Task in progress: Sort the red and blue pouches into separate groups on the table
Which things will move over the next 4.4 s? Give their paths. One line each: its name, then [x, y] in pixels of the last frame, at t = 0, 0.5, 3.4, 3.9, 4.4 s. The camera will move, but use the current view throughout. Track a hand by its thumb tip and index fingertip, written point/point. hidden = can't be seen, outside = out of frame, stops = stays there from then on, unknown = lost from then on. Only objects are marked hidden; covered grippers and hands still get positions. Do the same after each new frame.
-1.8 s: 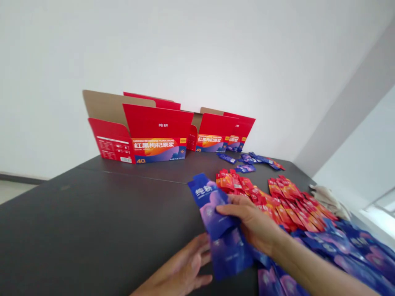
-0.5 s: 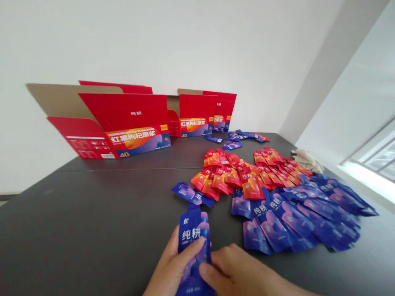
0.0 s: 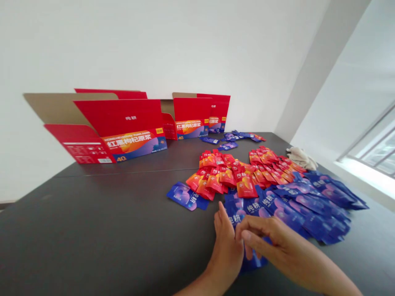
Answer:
small stack of blue pouches: [248, 245] [237, 256] stops
blue pouch: [187, 197] [179, 195] [187, 164] hidden hidden
blue pouch: [227, 146] [227, 146] [191, 164] hidden hidden
blue pouch: [210, 141] [210, 141] hidden [195, 165] [197, 166]
left hand: [243, 224]/[223, 205] [163, 234]/[164, 214] [186, 155]/[191, 155] [192, 154]/[195, 152] [191, 158]/[191, 154]
right hand: [241, 236]/[243, 252] [185, 209]/[186, 189] unknown

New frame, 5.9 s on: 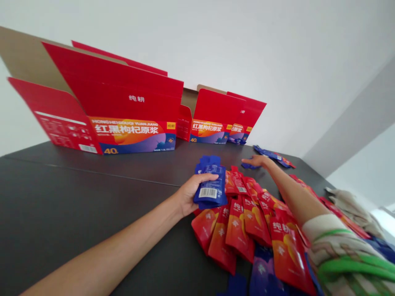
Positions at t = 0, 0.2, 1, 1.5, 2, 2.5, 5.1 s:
blue pouch: hidden [250, 161] hidden hidden hidden outside hidden
left hand: [218, 179]/[221, 177] [215, 176]/[218, 174] outside outside unknown

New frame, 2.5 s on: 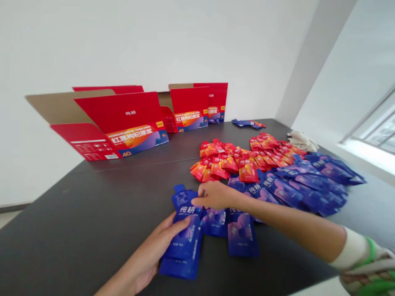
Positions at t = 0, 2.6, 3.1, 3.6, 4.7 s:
bunch of blue pouches: [243, 123] [241, 122] [226, 136] [239, 130] [198, 185]
right hand: [197, 201]/[203, 203] [242, 127]/[243, 127] [238, 142]/[235, 140] [243, 121]/[242, 124] [211, 167]/[218, 163]

